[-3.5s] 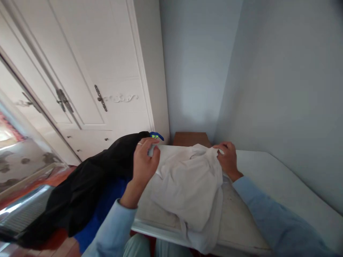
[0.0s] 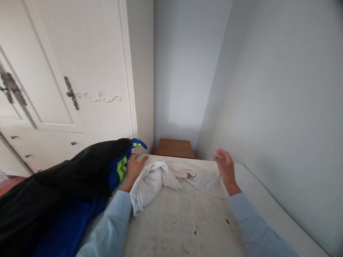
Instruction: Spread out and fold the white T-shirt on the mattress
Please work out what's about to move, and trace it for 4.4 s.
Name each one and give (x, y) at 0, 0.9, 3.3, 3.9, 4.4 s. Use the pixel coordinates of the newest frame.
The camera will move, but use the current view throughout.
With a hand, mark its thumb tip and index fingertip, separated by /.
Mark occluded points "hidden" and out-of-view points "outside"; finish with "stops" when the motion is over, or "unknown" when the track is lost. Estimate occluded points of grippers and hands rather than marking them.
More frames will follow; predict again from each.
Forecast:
white T-shirt with red leaf logo: (174, 177) (178, 182) (177, 189) (182, 196) (167, 180)
left hand: (147, 156)/(143, 157) (143, 152)/(143, 155) (132, 159)/(128, 157) (151, 170)/(151, 161) (133, 151)/(138, 146)
right hand: (215, 155)/(218, 150) (229, 151)/(231, 148) (231, 213)/(217, 217) (195, 184)/(192, 182) (201, 161)/(201, 162)

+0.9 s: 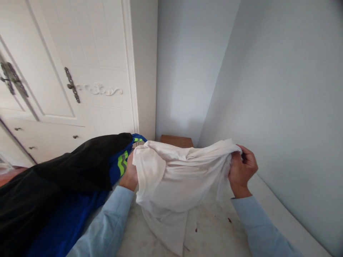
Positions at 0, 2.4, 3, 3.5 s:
white T-shirt with red leaf logo: (180, 178) (178, 186) (182, 192) (168, 176)
left hand: (143, 147)/(144, 150) (132, 154)/(128, 152) (152, 166)/(151, 157) (133, 145)/(139, 141)
right hand: (234, 149)/(236, 146) (235, 213)/(219, 215) (196, 181)/(192, 179) (203, 158)/(203, 160)

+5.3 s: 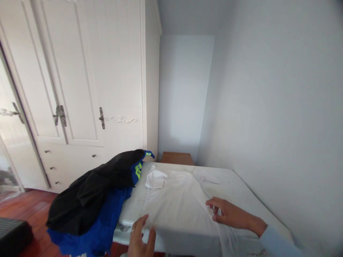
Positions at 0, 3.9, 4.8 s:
white T-shirt with red leaf logo: (180, 202) outside (186, 251)
left hand: (151, 226)/(147, 216) outside (176, 252)/(169, 234)

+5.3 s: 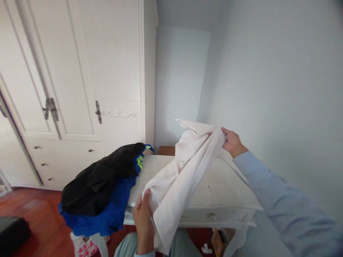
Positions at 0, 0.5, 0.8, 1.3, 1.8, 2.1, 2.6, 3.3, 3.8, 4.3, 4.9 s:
white T-shirt with red leaf logo: (181, 175) (186, 192) (184, 194) (188, 186) (224, 182) (197, 183) (184, 196) (186, 194) (178, 192) (183, 192) (184, 190)
right hand: (218, 130)/(219, 130) (224, 176)/(225, 174) (214, 174)/(210, 166) (223, 164)/(223, 166) (295, 165)/(291, 170) (227, 148)/(229, 147) (209, 171)/(209, 169) (219, 171)/(220, 169) (215, 167)/(218, 169) (224, 164)/(227, 166) (217, 167)/(212, 165)

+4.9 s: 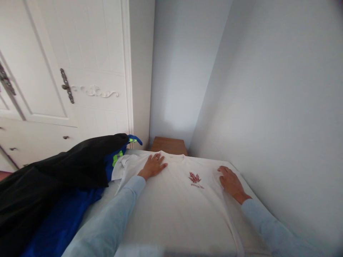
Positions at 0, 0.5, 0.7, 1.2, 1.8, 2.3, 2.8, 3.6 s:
white T-shirt with red leaf logo: (176, 203) (176, 203) (175, 203) (175, 203) (174, 200) (177, 206) (174, 211) (174, 210)
left hand: (166, 164)/(164, 157) (161, 161)/(160, 157) (158, 161)/(157, 158) (156, 162)/(155, 156) (156, 162)/(154, 156) (176, 174)/(177, 165) (175, 179)/(173, 170) (174, 179)/(174, 170)
right hand: (224, 176)/(217, 171) (199, 170)/(197, 165) (199, 170)/(197, 164) (196, 169)/(197, 163) (197, 170)/(197, 165) (203, 169)/(200, 165) (228, 168)/(229, 170) unknown

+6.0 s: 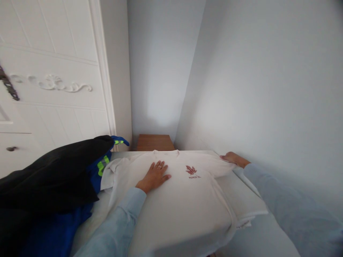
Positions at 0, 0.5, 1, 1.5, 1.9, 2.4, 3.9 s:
white T-shirt with red leaf logo: (174, 202) (173, 202) (173, 203) (175, 202) (175, 202) (178, 199) (160, 196)
right hand: (218, 158)/(222, 159) (196, 152)/(199, 154) (198, 161)/(196, 157) (204, 156)/(201, 156) (189, 165)/(188, 159) (198, 164)/(195, 159) (175, 166)/(173, 162)

